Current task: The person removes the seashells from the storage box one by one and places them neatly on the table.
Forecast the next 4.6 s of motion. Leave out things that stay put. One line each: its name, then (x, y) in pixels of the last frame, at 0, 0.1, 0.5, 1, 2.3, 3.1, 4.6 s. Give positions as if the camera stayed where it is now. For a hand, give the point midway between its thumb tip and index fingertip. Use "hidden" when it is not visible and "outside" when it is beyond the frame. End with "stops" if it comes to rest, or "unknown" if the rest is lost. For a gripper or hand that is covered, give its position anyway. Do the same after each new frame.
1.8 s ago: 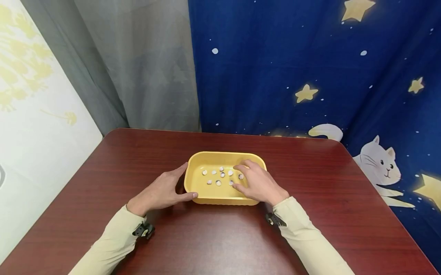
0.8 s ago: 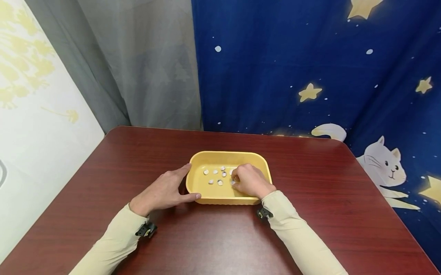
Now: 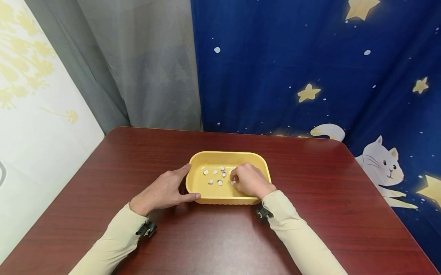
small white seashell: (234, 182) (234, 181) (232, 182) (227, 189) (205, 219) (201, 220) (201, 220)
right hand: (231, 183) (231, 183) (227, 184) (221, 190) (201, 221) (197, 221) (211, 188)

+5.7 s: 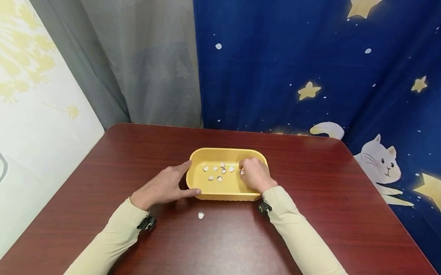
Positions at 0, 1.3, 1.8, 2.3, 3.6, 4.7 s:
white seashell with dark edge: (243, 172) (238, 175) (234, 178) (229, 185) (214, 211) (209, 215)
right hand: (238, 173) (232, 175) (228, 179) (223, 187) (208, 215) (204, 217)

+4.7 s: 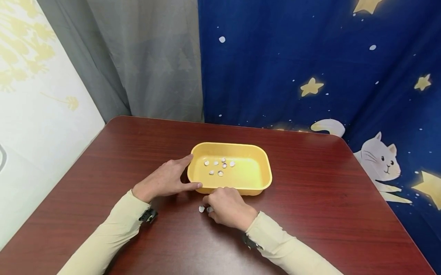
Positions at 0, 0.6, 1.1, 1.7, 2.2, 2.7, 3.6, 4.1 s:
right hand: (205, 211) (208, 193) (216, 175) (217, 174) (218, 175) (220, 174) (218, 177) (217, 182)

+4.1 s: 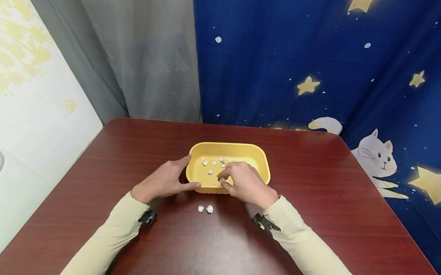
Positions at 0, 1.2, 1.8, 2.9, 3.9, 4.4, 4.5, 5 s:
small cream seashell: (222, 180) (219, 203) (219, 206) stops
right hand: (215, 181) (215, 206) (217, 208) (214, 209) (211, 189) (221, 171) (223, 170) (225, 169)

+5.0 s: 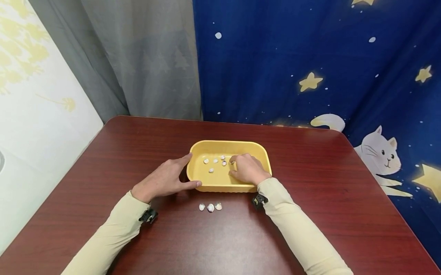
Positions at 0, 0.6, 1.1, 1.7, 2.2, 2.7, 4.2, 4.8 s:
larger white seashell: (232, 162) (233, 167) (229, 169) (228, 172) (228, 179) (226, 189) (226, 205) (225, 205)
right hand: (226, 168) (230, 172) (226, 169) (224, 173) (222, 180) (221, 192) (224, 210) (221, 203)

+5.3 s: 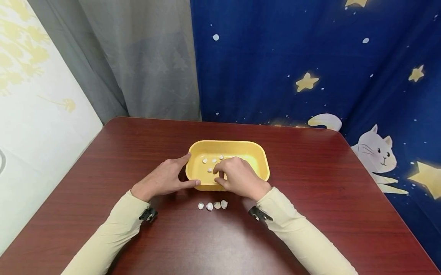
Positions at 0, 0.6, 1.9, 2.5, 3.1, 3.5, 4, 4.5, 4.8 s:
small pinkish-white seashell: (209, 170) (209, 170) (215, 169) (219, 171) (227, 180) (233, 193) (232, 203) stops
right hand: (211, 178) (209, 172) (211, 172) (215, 174) (223, 183) (229, 196) (229, 205) (229, 206) (225, 199)

